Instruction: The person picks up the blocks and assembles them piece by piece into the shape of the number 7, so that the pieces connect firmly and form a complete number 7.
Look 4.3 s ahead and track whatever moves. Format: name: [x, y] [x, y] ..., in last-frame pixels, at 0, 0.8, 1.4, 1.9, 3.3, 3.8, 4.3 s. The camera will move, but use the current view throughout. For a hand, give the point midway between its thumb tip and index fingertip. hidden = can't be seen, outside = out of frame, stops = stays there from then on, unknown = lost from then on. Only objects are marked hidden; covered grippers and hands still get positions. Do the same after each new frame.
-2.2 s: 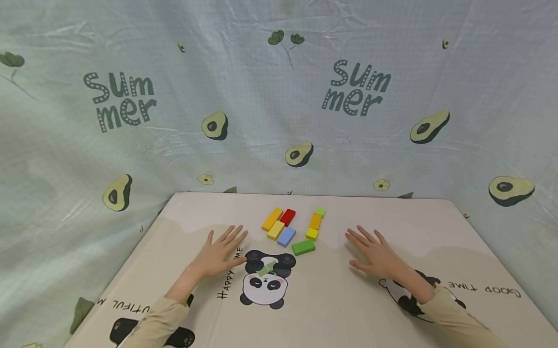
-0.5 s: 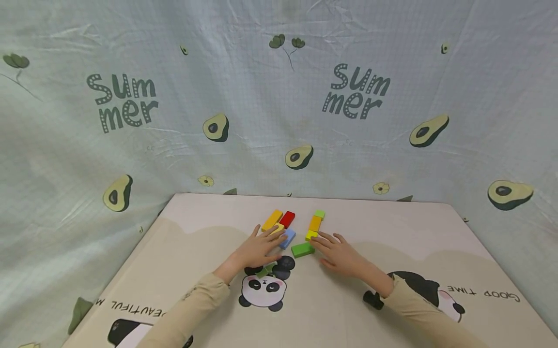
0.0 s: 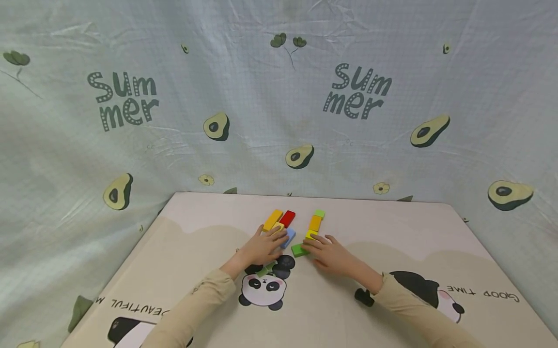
green rectangular block: [301, 249] [300, 251] [299, 251] [303, 254] [335, 268] [334, 275] [334, 276]
right hand: [303, 254] [297, 253] [294, 252] [299, 254] [332, 267] [329, 275] [328, 278]

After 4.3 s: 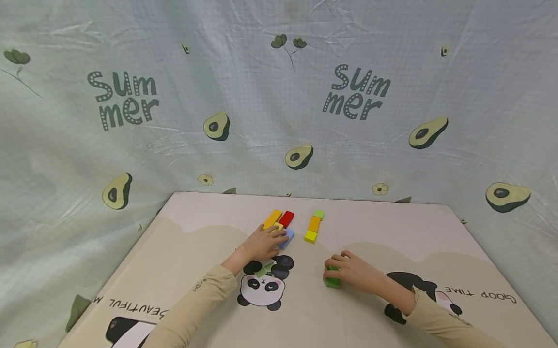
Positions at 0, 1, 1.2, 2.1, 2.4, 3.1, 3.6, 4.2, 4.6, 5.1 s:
light blue block: [287, 238] [287, 238] [287, 238] [287, 238] [287, 238] [286, 239] [284, 239] [285, 240] [287, 242] [298, 244]

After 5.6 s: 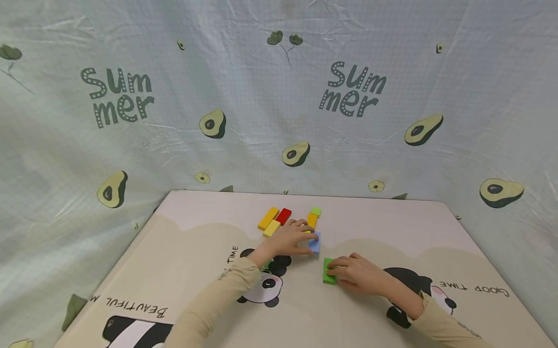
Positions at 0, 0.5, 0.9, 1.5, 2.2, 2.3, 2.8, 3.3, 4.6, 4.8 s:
light blue block: [314, 243] [324, 245] [327, 247] stops
left hand: [311, 246] [321, 249] stops

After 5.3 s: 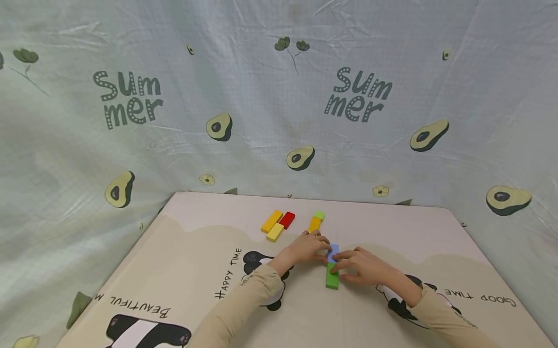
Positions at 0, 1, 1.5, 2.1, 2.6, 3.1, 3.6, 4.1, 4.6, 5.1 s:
left hand: [326, 256] [315, 254] [299, 242] [275, 227] [269, 223] [274, 230] [276, 233] stops

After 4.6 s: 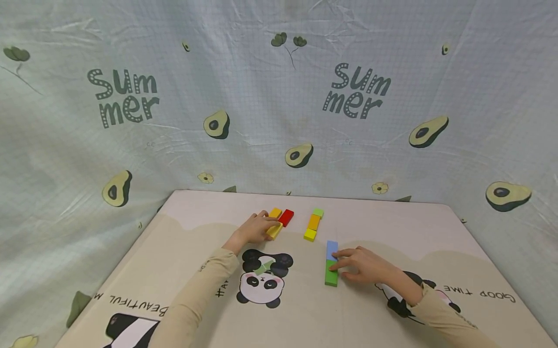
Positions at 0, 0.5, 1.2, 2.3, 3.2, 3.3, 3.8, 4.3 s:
pale yellow block: [275, 230] [274, 231] [276, 230] [308, 229] [323, 231] [325, 231] [329, 233] [331, 232]
left hand: [273, 232] [273, 233] [274, 230] [305, 231] [321, 232] [322, 232] stops

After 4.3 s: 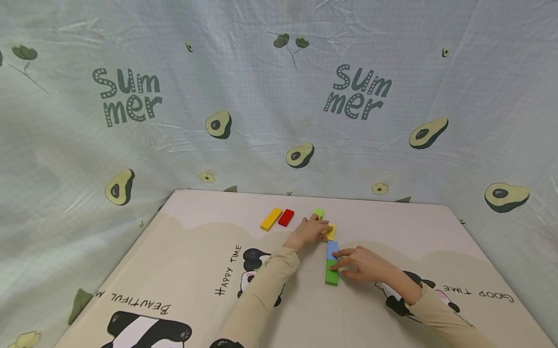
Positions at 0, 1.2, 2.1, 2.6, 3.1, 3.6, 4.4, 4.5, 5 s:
left hand: [326, 234] [329, 235] [328, 234] [328, 235] [326, 234] [315, 233] [283, 222] [279, 219] [269, 215]

